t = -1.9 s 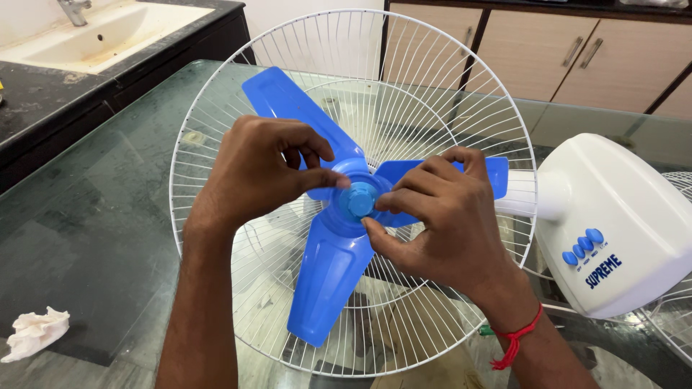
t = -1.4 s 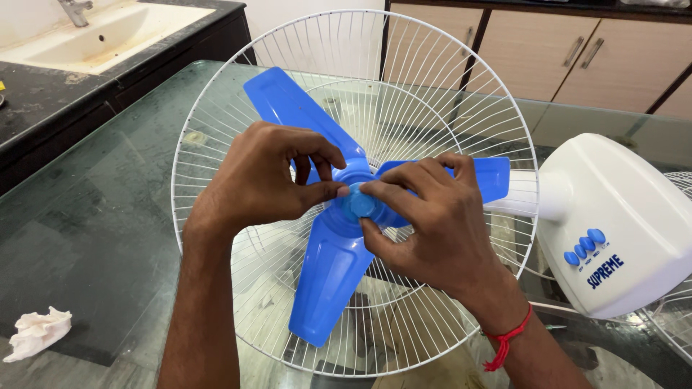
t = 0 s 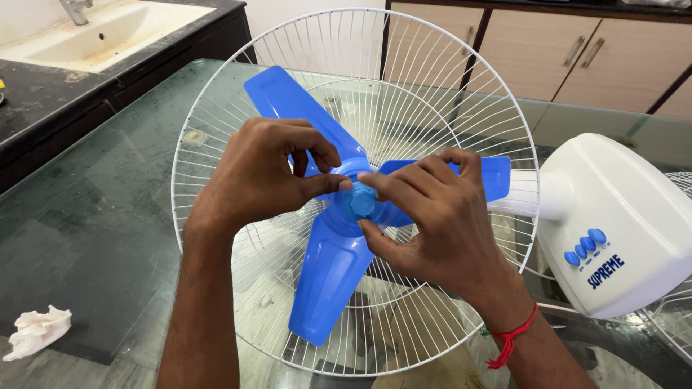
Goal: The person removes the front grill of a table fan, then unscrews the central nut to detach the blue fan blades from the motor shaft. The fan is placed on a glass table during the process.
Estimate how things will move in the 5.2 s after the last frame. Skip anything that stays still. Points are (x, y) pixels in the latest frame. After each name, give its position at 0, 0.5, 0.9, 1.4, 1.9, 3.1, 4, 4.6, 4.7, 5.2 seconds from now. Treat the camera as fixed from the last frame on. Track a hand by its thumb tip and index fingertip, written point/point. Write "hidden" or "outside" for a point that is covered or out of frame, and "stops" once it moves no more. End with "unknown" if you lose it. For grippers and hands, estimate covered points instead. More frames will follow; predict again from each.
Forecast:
blue plastic cap nut: (362, 201) (362, 201) (362, 202) (361, 201) (360, 199) (360, 201) (363, 203) (366, 203) (372, 197) (440, 210)
left hand: (345, 187)/(331, 169) (341, 199)/(342, 177) (336, 197)/(341, 176) (334, 198)/(344, 179) (335, 198)/(346, 179) (331, 199)/(347, 182) (334, 208)/(355, 184) (341, 206)/(364, 182) (346, 203)/(367, 176) (380, 210)/(388, 183)
right hand: (366, 226)/(363, 180) (362, 223)/(379, 197) (370, 222)/(359, 159) (361, 222)/(373, 197) (360, 225)/(383, 215) (361, 223)/(371, 195) (361, 226)/(369, 190) (358, 221)/(387, 201) (365, 218)/(391, 194) (444, 239)/(452, 190)

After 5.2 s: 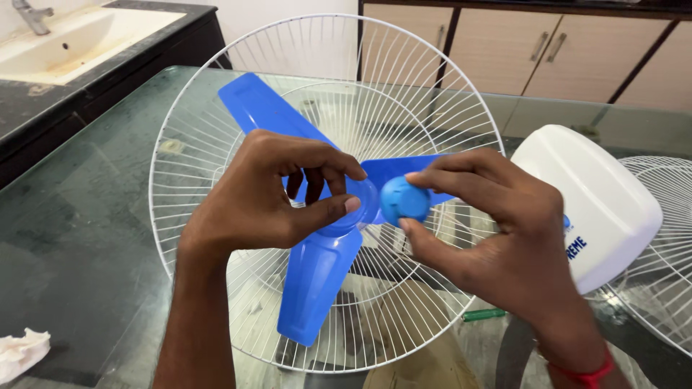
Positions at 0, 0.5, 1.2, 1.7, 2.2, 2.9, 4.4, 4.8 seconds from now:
blue plastic cap nut: (404, 201) (537, 264) (661, 360) (642, 364) (646, 359) stops
left hand: (351, 205)/(357, 179) (349, 220)/(357, 197) (340, 221)/(352, 199) (341, 224)/(350, 205) (340, 222)/(354, 204) (338, 219)/(353, 188) (329, 188)/(318, 166) (323, 211)/(303, 189)
right hand: (413, 228)/(417, 181) (547, 288)/(553, 246) (658, 376)/(679, 345) (644, 379)/(665, 358) (651, 376)/(679, 349) (570, 334)/(587, 326) (352, 224)/(363, 219) (345, 206)/(353, 203)

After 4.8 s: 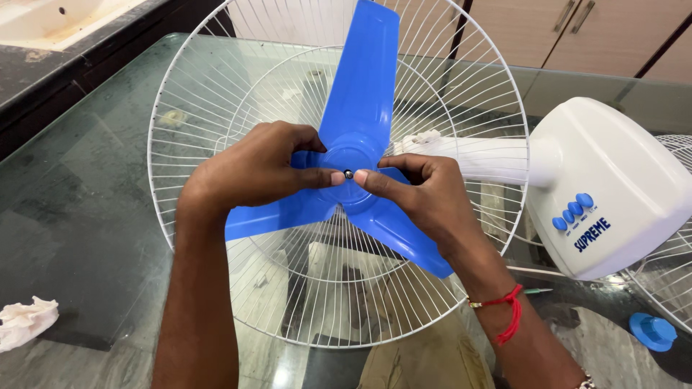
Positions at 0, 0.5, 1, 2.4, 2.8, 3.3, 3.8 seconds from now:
blue three-blade fan propeller: (349, 175) (350, 176) (355, 176) (413, 149) (537, 127) (628, 173) outside
left hand: (340, 184)/(318, 162) (343, 174)/(323, 168) (347, 180)/(324, 173) (379, 126)/(357, 90) (338, 92)/(336, 78) (357, 167)/(352, 157) (347, 188)/(354, 182)
right hand: (363, 179)/(370, 177) (358, 179)/(366, 182) (363, 177)/(371, 179) (476, 182)/(460, 159) (622, 162)/(591, 156) outside outside

